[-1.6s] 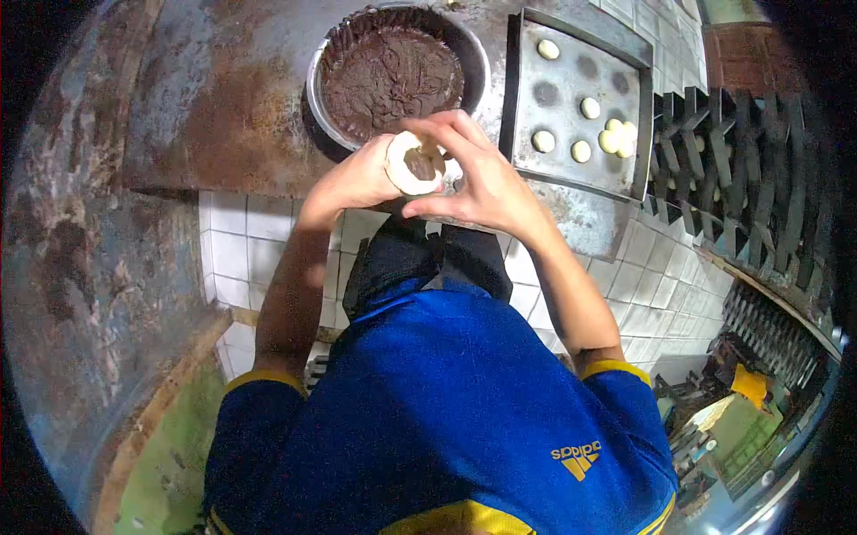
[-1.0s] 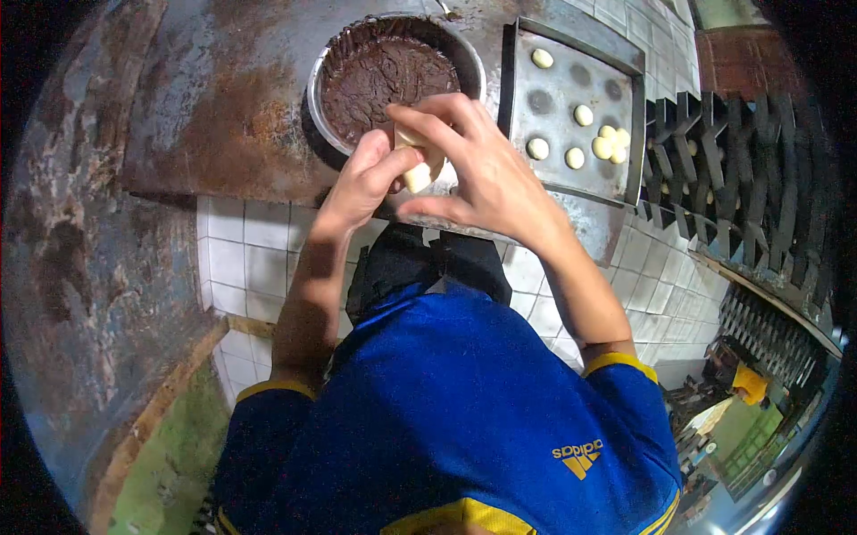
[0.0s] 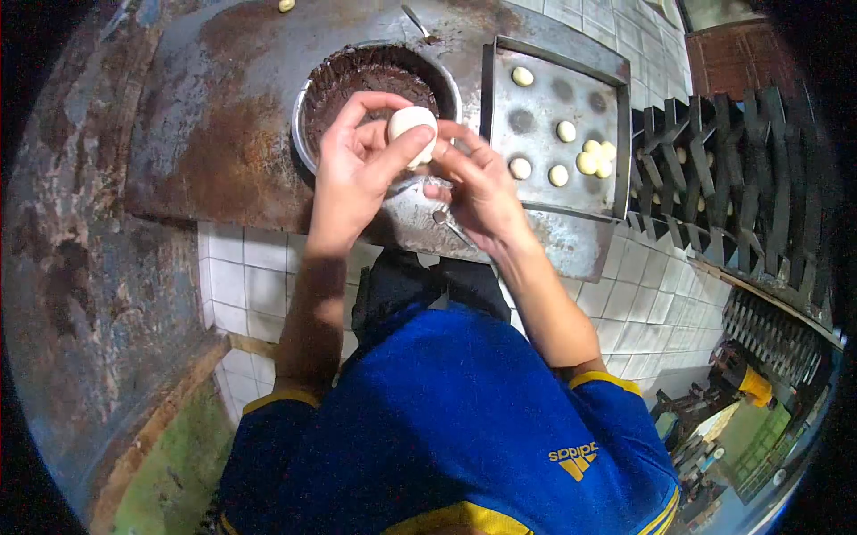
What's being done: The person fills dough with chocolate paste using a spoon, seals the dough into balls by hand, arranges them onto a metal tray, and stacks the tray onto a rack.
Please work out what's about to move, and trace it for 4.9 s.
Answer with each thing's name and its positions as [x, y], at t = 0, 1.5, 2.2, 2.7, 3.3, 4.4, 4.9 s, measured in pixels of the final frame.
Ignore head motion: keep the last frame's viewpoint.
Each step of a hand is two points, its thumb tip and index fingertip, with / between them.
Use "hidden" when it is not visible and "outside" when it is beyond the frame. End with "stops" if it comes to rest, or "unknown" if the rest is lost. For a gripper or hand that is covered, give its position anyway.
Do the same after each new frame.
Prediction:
pale dough ball: [412, 132] [516, 121] [524, 121] stops
pale dough ball: [587, 163] [587, 163] [586, 155] [554, 161] [418, 151] [302, 208] [294, 211]
small metal spoon: [454, 227] [454, 227] [454, 227] [454, 227] [454, 227] [401, 159] [393, 161]
left hand: [426, 130]/[409, 109] [494, 199]/[470, 165] [535, 178]/[529, 150] [553, 125]/[560, 145] [368, 113]/[391, 118] [311, 205]/[306, 188] [308, 211]/[298, 192]
right hand: [438, 146]/[428, 133] [512, 125]/[519, 98] [590, 164]/[594, 151] [561, 165]/[557, 155] [410, 112]/[400, 130] [415, 161]/[415, 160] [408, 166]/[407, 157]

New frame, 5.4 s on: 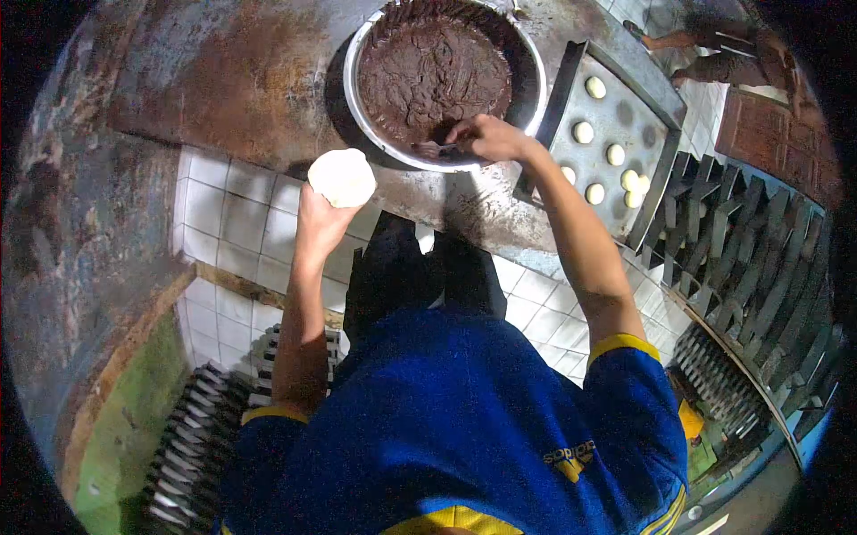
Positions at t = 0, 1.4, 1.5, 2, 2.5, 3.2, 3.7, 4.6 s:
pale dough ball: [341, 178] [414, 156] [436, 168] [473, 188] [481, 167] [474, 177] [513, 166] [656, 236]
small metal spoon: [437, 146] [506, 204] [506, 205] [505, 210] [504, 217] stops
left hand: [369, 188]/[356, 162] [436, 186]/[429, 160] [459, 200]/[453, 173] [480, 247]/[498, 200] [505, 202]/[511, 173] [506, 208]/[504, 176] [565, 216]/[550, 150] [715, 279]/[728, 243]
right hand: [466, 144]/[455, 137] [504, 211]/[517, 190] [506, 206]/[519, 172] [510, 227]/[509, 187] [533, 227]/[539, 174] [533, 272]/[576, 190] [568, 217]/[556, 178] [689, 311]/[684, 294]

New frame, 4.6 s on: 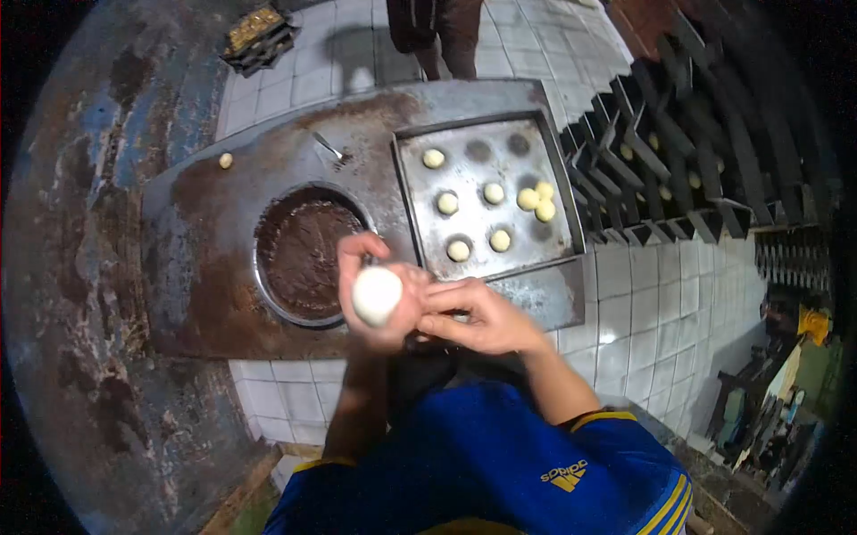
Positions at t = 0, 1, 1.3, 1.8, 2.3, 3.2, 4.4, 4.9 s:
pale dough ball: [376, 293] [514, 144] stops
pale dough ball: [545, 210] [545, 210] [545, 210] [541, 208] [528, 230] [306, 292] [268, 342] [271, 339]
small metal spoon: [362, 333] [362, 333] [362, 333] [362, 333] [362, 333] [362, 333] [303, 303] [302, 298]
left hand: [429, 283]/[389, 250] [456, 284]/[432, 245] [498, 254]/[487, 225] [546, 205]/[557, 182] [527, 205]/[534, 218] [244, 291]/[266, 267] [261, 343]/[257, 336] [267, 343]/[263, 335]
right hand: [421, 334]/[412, 323] [508, 146]/[517, 124] [523, 132]/[524, 122] [553, 213]/[554, 192] [545, 232]/[542, 218] [239, 287]/[249, 301] [327, 302]/[320, 295] [325, 300]/[321, 293]

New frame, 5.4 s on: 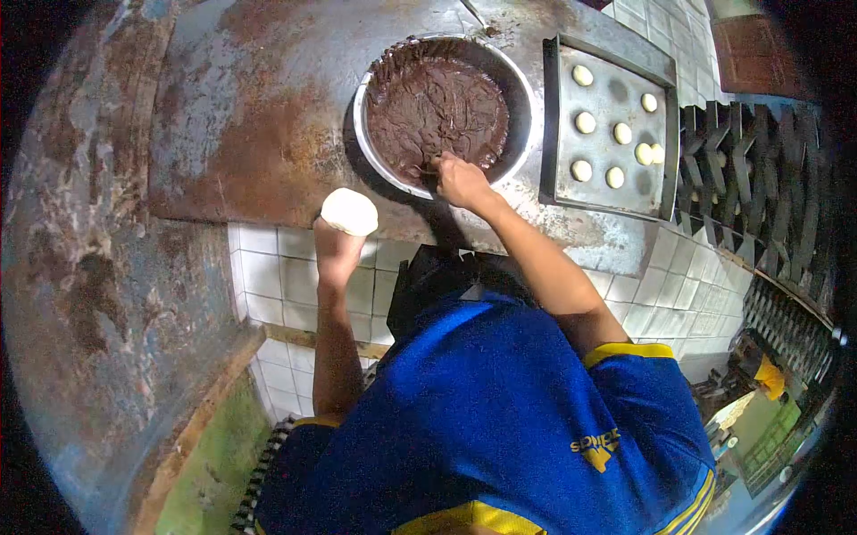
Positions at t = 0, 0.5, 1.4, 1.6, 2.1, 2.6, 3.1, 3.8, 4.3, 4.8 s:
pale dough ball: [349, 211] [345, 215] [388, 196] [399, 198] [479, 235] [576, 331] [576, 372] [494, 371] [612, 336] [736, 305]
small metal spoon: [433, 166] [420, 168] [403, 204] [427, 215] [533, 230] hidden hidden hidden hidden hidden
left hand: [366, 220]/[358, 209] [363, 222]/[353, 208] [419, 208]/[403, 189] [424, 206]/[408, 190] [502, 244]/[487, 232] [568, 347]/[574, 319] [571, 349]/[579, 328] [507, 355]/[514, 335] [654, 362]/[657, 338] [755, 336]/[774, 293]
right hand: [440, 182]/[436, 164] [432, 174]/[421, 158] [452, 224]/[423, 200] [474, 239]/[442, 214] [547, 238]/[540, 225] [587, 365]/[590, 325] [559, 409]/[599, 387] [500, 404]/[515, 383] [591, 330]/[602, 300] [724, 291]/[718, 274]

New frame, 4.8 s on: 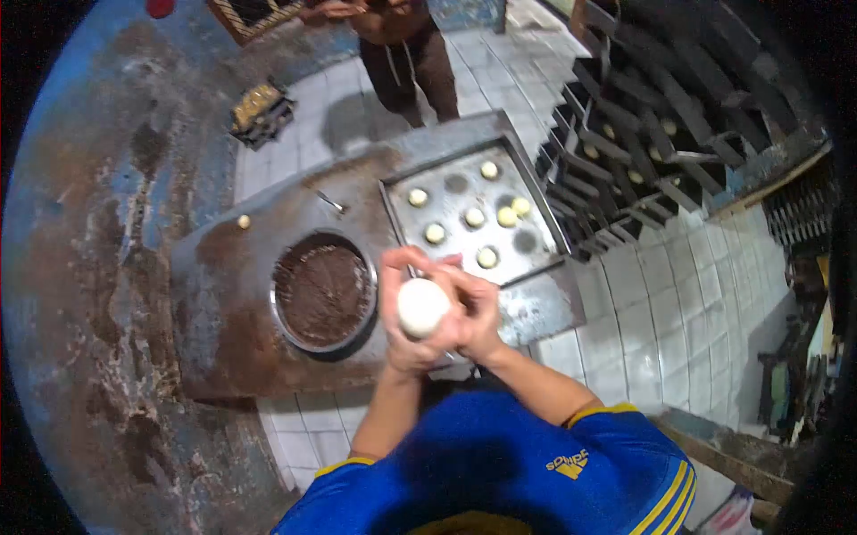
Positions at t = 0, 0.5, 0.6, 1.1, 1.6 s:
pale dough ball: [422, 306] [527, 241] [532, 229] stops
left hand: [463, 315]/[418, 260] [538, 254]/[522, 223] [539, 242]/[525, 209] [529, 240]/[523, 222] [535, 248]/[539, 226]
right hand: [436, 301]/[437, 290] [526, 248]/[525, 229] [534, 233]/[533, 219] [534, 232]/[537, 217] [543, 205]/[542, 192]

